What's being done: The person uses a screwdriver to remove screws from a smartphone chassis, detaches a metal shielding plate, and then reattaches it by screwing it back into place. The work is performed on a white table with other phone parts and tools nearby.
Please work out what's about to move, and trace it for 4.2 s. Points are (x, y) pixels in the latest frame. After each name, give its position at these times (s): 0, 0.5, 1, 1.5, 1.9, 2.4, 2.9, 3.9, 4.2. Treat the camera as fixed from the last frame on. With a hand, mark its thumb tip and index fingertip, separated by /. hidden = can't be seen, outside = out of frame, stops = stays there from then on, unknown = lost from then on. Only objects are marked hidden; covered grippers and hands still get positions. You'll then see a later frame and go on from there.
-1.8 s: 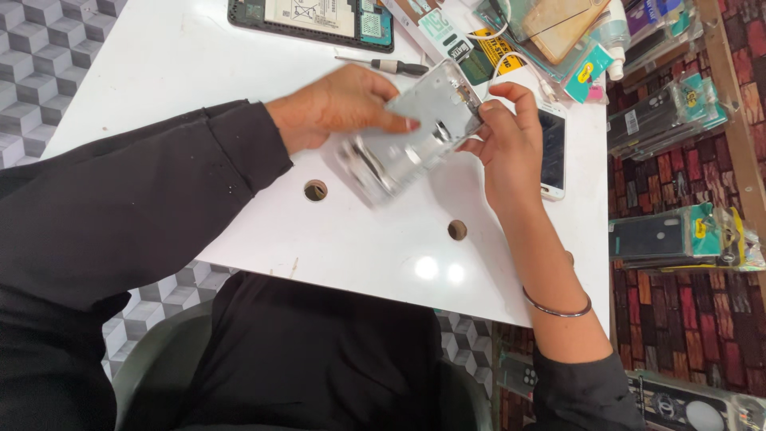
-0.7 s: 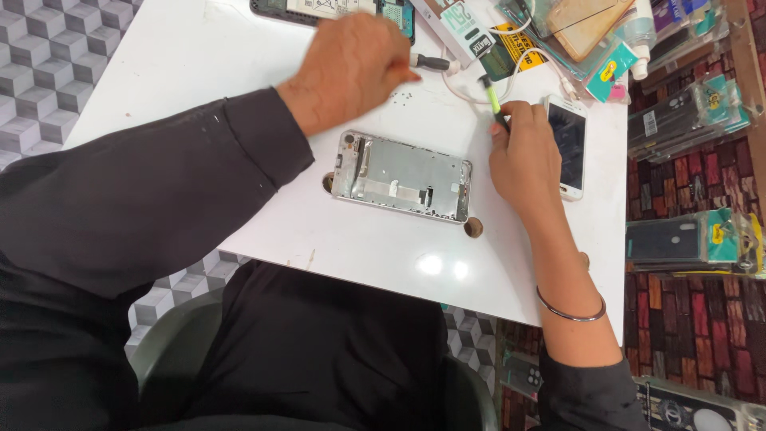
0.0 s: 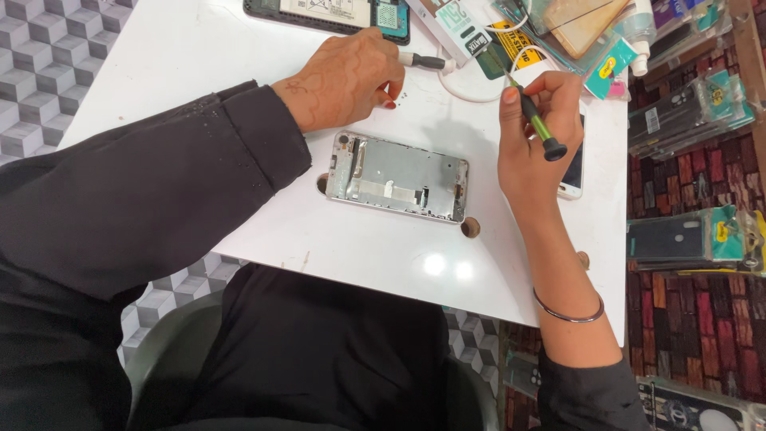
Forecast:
green and black screwdriver: (531, 114) (525, 114) (501, 131) (501, 136) (497, 139) (485, 138) (473, 133) (481, 134) (481, 136)
left hand: (388, 103)/(388, 97) (372, 92)/(387, 91) (425, 100)/(425, 92) (436, 124)/(449, 82) (436, 123)/(441, 90) (437, 120)/(432, 101) (428, 127)/(437, 102) (400, 212)/(410, 163) (401, 198)/(418, 156)
right hand: (509, 83)/(529, 95) (500, 85)/(515, 88) (468, 110)/(474, 109) (454, 127)/(470, 120) (451, 125)/(470, 125) (451, 122)/(460, 126) (456, 125)/(456, 114) (450, 141)/(459, 127) (453, 144)/(457, 132)

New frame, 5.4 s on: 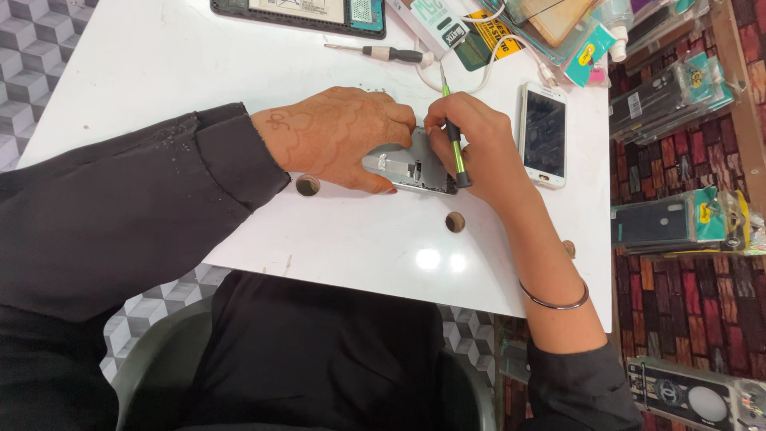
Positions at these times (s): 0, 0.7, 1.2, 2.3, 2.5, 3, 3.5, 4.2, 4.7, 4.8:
right hand: (434, 131)/(433, 121) (432, 137)/(431, 128) (428, 139)/(424, 133) (436, 147)/(425, 129) (437, 151)/(426, 132) (428, 137)/(426, 129) (426, 140)/(428, 128) (449, 151)/(436, 113) (453, 129)/(443, 105) (449, 125)/(449, 101)

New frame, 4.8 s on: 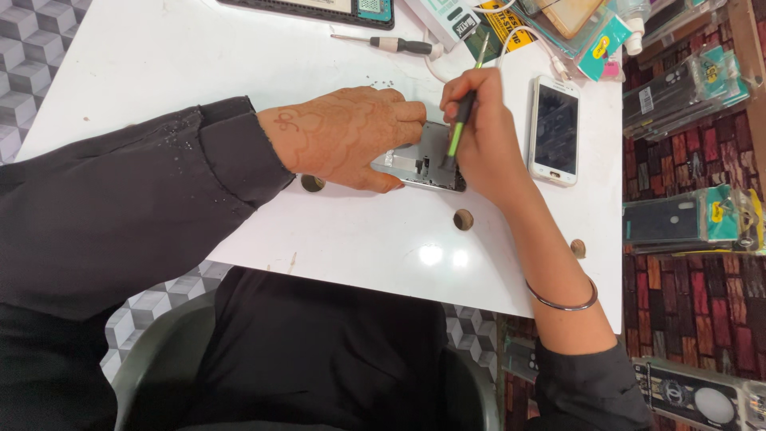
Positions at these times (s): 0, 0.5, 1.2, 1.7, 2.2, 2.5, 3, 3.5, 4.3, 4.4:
green and black screwdriver: (464, 109) (517, 86) (517, 86) (467, 113) (449, 125) (451, 128) (485, 107) (517, 84) (483, 75) (484, 76)
left hand: (395, 185)/(403, 147) (395, 186)/(399, 148) (394, 187)/(400, 148) (397, 186)/(403, 147) (395, 188)/(397, 149) (397, 187)/(399, 149) (399, 191)/(412, 139) (403, 195)/(423, 132) stops
right hand: (458, 119)/(458, 95) (503, 78)/(511, 71) (502, 74)/(512, 66) (449, 109)/(460, 100) (459, 131)/(436, 116) (461, 135)/(435, 122) (466, 94)/(461, 88) (487, 80)/(487, 62) (458, 96)/(539, 39) (459, 94)/(540, 40)

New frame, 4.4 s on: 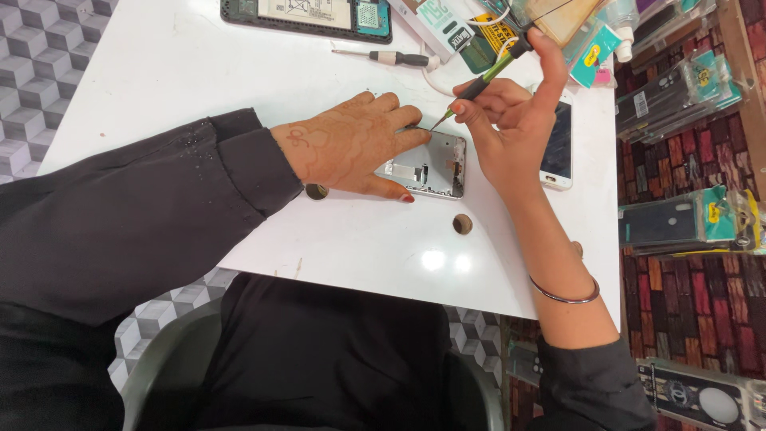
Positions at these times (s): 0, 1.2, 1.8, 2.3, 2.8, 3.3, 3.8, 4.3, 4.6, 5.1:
green and black screwdriver: (481, 83) (475, 88) (468, 93) stops
left hand: (405, 200)/(421, 139) (407, 200)/(419, 132) (408, 201)/(415, 135) (407, 198)/(415, 133) (407, 199)/(413, 137) (407, 198)/(414, 136) (407, 198)/(413, 137) (407, 199)/(404, 142) stops
right hand: (458, 101)/(533, 48) (451, 107)/(518, 55) (454, 104)/(506, 58) (461, 104)/(497, 59) (461, 106)/(510, 76) (451, 110)/(503, 70) (440, 114)/(500, 70) (446, 108)/(509, 65) (467, 103)/(509, 66) (466, 110)/(503, 76)

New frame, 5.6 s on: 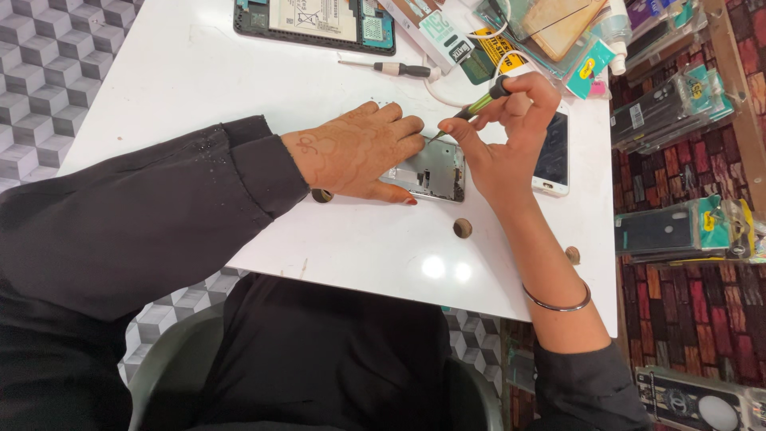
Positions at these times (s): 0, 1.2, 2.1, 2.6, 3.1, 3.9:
right hand: (446, 120)/(508, 86) (447, 116)/(503, 84) (453, 116)/(494, 86) (457, 121)/(498, 82) (454, 121)/(488, 82) (452, 120)/(490, 80)

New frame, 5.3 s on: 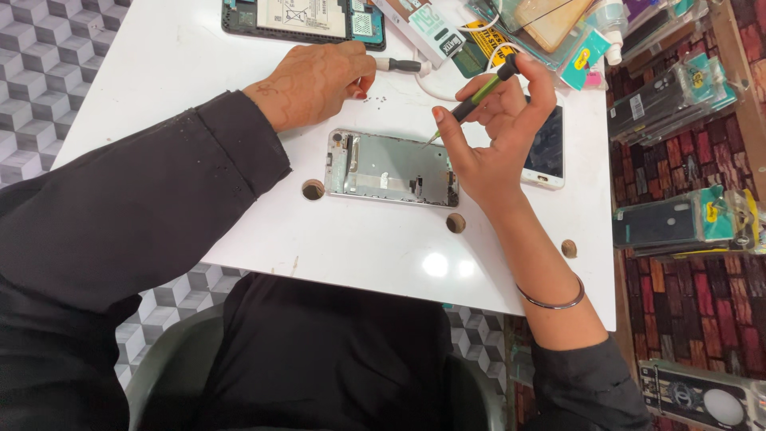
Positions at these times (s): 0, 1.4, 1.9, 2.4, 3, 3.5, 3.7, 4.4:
green and black screwdriver: (475, 99) (459, 105) (459, 109) (457, 108) (457, 109) (454, 109) (456, 108) (445, 107)
left hand: (354, 92)/(359, 89) (384, 135)/(397, 138) (391, 132)/(394, 131) (393, 132)/(394, 130) (392, 131)/(394, 131) (391, 132)/(394, 133) (392, 98)/(395, 98) (372, 103)/(366, 95)
right hand: (441, 109)/(518, 69) (425, 121)/(494, 81) (425, 123)/(494, 88) (424, 125)/(492, 87) (424, 123)/(491, 91) (422, 127)/(488, 88) (424, 125)/(488, 92) (437, 120)/(479, 74)

